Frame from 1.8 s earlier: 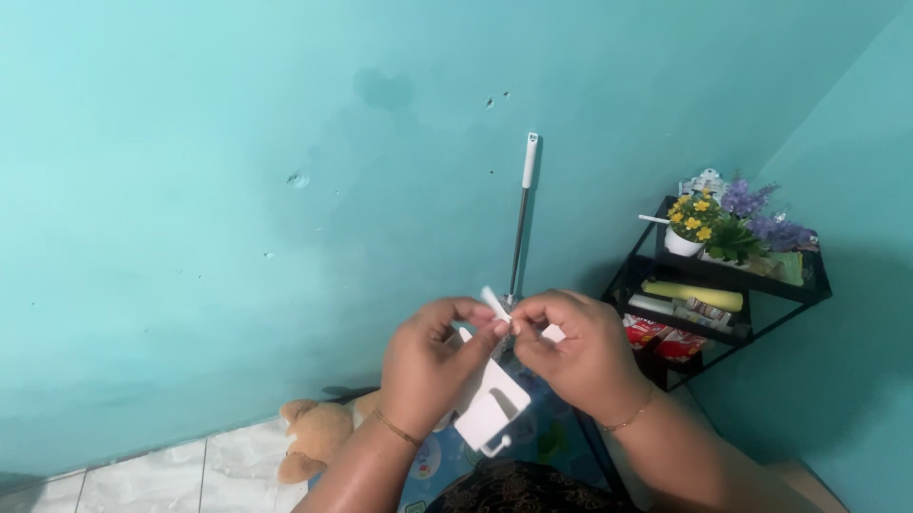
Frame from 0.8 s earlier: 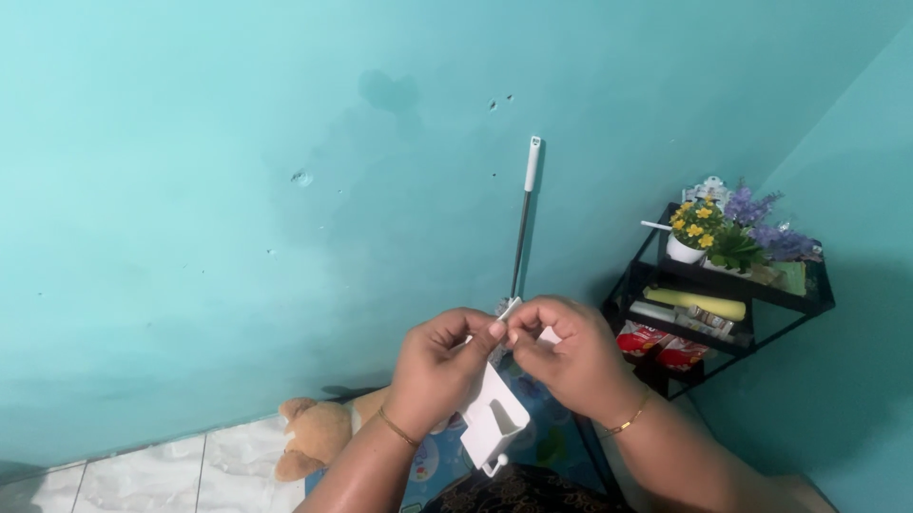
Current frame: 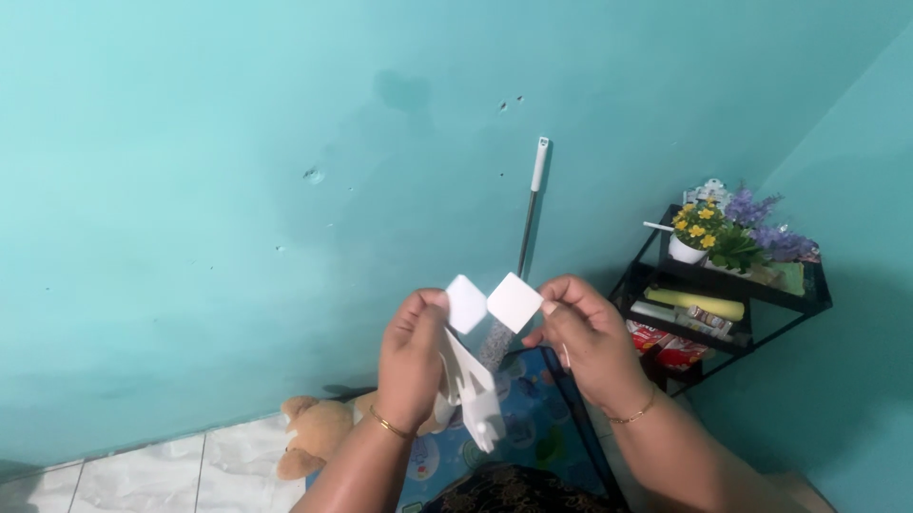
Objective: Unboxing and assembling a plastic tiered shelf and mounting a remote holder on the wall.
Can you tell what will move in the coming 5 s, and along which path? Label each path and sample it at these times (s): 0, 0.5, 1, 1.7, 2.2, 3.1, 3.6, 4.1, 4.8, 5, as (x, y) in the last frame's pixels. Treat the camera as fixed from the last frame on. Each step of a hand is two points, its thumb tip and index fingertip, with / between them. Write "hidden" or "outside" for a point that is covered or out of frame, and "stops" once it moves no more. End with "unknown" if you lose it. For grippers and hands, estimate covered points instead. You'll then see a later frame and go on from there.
white plastic remote holder: (472, 390) (403, 370) (421, 371) (425, 374) (392, 354) (343, 396) (314, 398) (448, 478) outside outside
square adhesive pad: (514, 302) (453, 348) (430, 368) (426, 377) (403, 356) (348, 387) (321, 403) (451, 490) outside outside
white backing paper: (465, 304) (448, 280) (472, 285) (479, 293) (440, 281) (357, 295) (429, 376) hidden hidden hidden
left hand: (441, 300)/(455, 308) (441, 292)/(451, 301) (460, 294)/(470, 324) (460, 301)/(472, 326) (420, 292)/(430, 309) (336, 294)/(345, 305) (334, 319)/(378, 327) (464, 378)/(516, 395) outside outside
right hand: (546, 307)/(537, 310) (493, 365)/(500, 351) (479, 387)/(479, 387) (472, 400)/(468, 396) (444, 371)/(380, 366) (391, 284)/(388, 281) (426, 361)/(427, 350) (497, 459)/(488, 459) outside outside

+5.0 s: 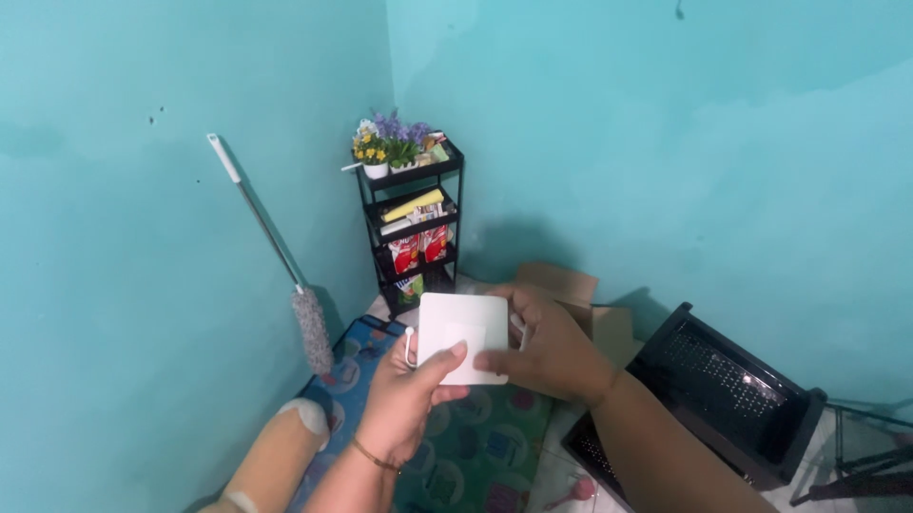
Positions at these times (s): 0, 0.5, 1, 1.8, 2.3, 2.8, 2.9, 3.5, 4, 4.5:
white plastic remote holder: (462, 339) (370, 374) (243, 398) (182, 429) (187, 425) (164, 423) (156, 424) (199, 413) (341, 347) (482, 254)
square adhesive pad: (462, 343) (383, 374) (257, 391) (191, 415) (196, 414) (175, 410) (167, 411) (211, 403) (348, 343) hidden
white backing paper: hidden hidden hidden hidden hidden hidden hidden (200, 415) (457, 371) (582, 310)
left hand: (455, 348)/(453, 333) (330, 386)/(364, 369) (234, 436)/(255, 394) (189, 471)/(194, 416) (194, 471)/(197, 418) (169, 465)/(178, 416) (160, 465)/(170, 416) (187, 452)/(212, 400) (358, 386)/(358, 363) (500, 267)/(503, 259)
right hand: (477, 360)/(477, 305) (406, 377)/(422, 340) (270, 436)/(269, 415) (178, 484)/(181, 471) (191, 479)/(194, 464) (185, 447)/(186, 434) (186, 433)/(187, 419) (212, 419)/(225, 410) (479, 366)/(474, 356) (579, 284)/(567, 268)

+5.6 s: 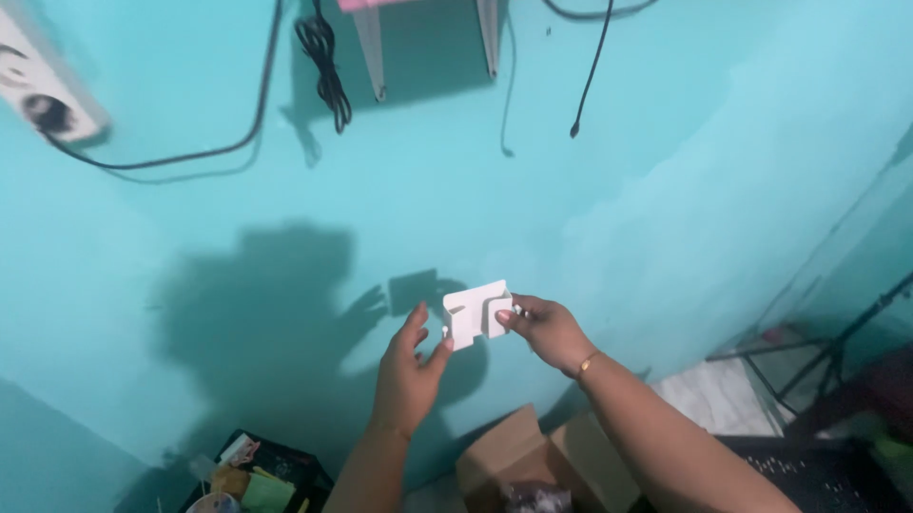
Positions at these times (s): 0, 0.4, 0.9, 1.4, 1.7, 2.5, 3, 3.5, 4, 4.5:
white plastic remote holder: (478, 312) (478, 302) (498, 309) (476, 295) (469, 293) (465, 294) (462, 294) (462, 295) (469, 283) (469, 283)
white backing paper: (519, 309) (516, 303) (532, 305) hidden hidden hidden hidden hidden hidden (557, 371)
left hand: (451, 344)/(422, 306) (455, 327)/(447, 323) (478, 336)/(466, 336) (460, 323)/(451, 322) (453, 319)/(448, 320) (450, 324)/(443, 324) (449, 325)/(440, 326) (446, 326)/(438, 327) (450, 338)/(450, 339) (546, 373)/(556, 375)
right hand: (501, 312)/(502, 303) (497, 305)/(506, 299) (517, 317)/(526, 306) (496, 302)/(506, 295) (488, 303)/(498, 298) (485, 303)/(496, 297) (484, 301)/(490, 290) (482, 301)/(490, 292) (503, 296)/(496, 318) (559, 359)/(551, 357)

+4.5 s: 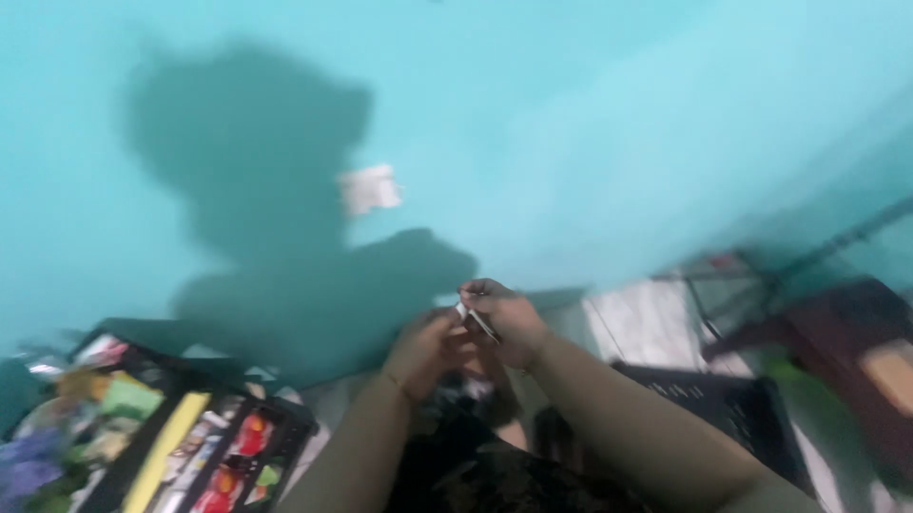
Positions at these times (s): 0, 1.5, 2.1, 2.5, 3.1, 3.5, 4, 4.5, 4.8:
white backing paper: (465, 309) (662, 437) (662, 437) hidden hidden hidden hidden hidden hidden
black remote control: hidden hidden hidden hidden hidden (202, 359) (206, 352) (210, 345) (214, 328)
left hand: (453, 310)/(466, 312) (546, 350)/(556, 360) (470, 341)/(491, 346) (409, 332)/(426, 327) (147, 406)/(182, 394) (136, 413)/(151, 406) (153, 390)/(174, 386) (165, 380)/(180, 373) (188, 363)/(185, 359)
right hand: (469, 297)/(463, 293) (683, 434)/(693, 423) (659, 355)/(668, 352) (454, 331)/(452, 310) (216, 385)/(213, 369) (215, 372)/(226, 358) (225, 383)/(238, 362) (209, 366)/(234, 351) (220, 340)/(216, 343)

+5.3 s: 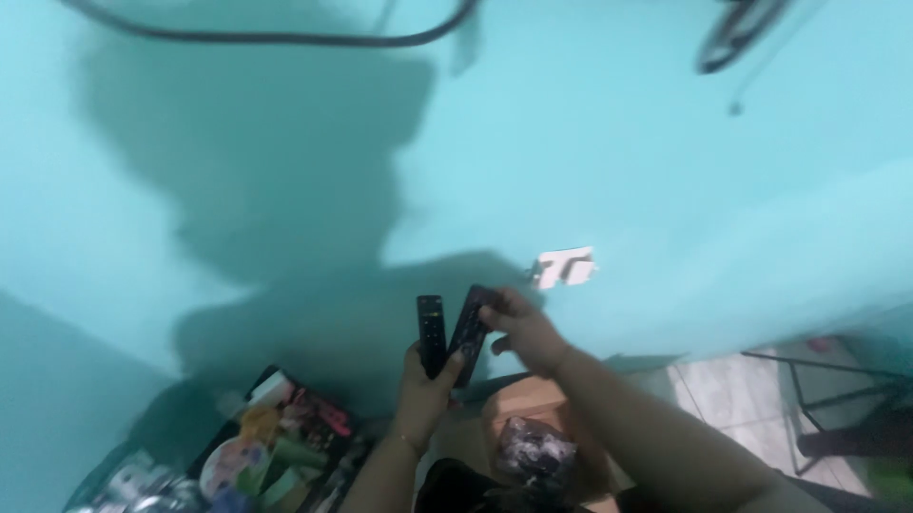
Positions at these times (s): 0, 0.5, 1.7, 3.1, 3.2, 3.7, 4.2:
black remote control: (469, 333) (573, 250) (571, 254) (623, 244) (620, 247) (610, 242) (595, 256)
black remote with colored buttons: (432, 336) (491, 325) (494, 328) (576, 263) stops
left hand: (458, 351)/(436, 343) (488, 342)/(487, 321) (491, 350)/(490, 332) (571, 256)/(583, 238) stops
right hand: (487, 306)/(482, 298) (585, 240)/(595, 218) (578, 252)/(579, 230) (641, 240)/(651, 218) (637, 243)/(643, 222) (623, 239)/(628, 214) (602, 260)/(591, 233)

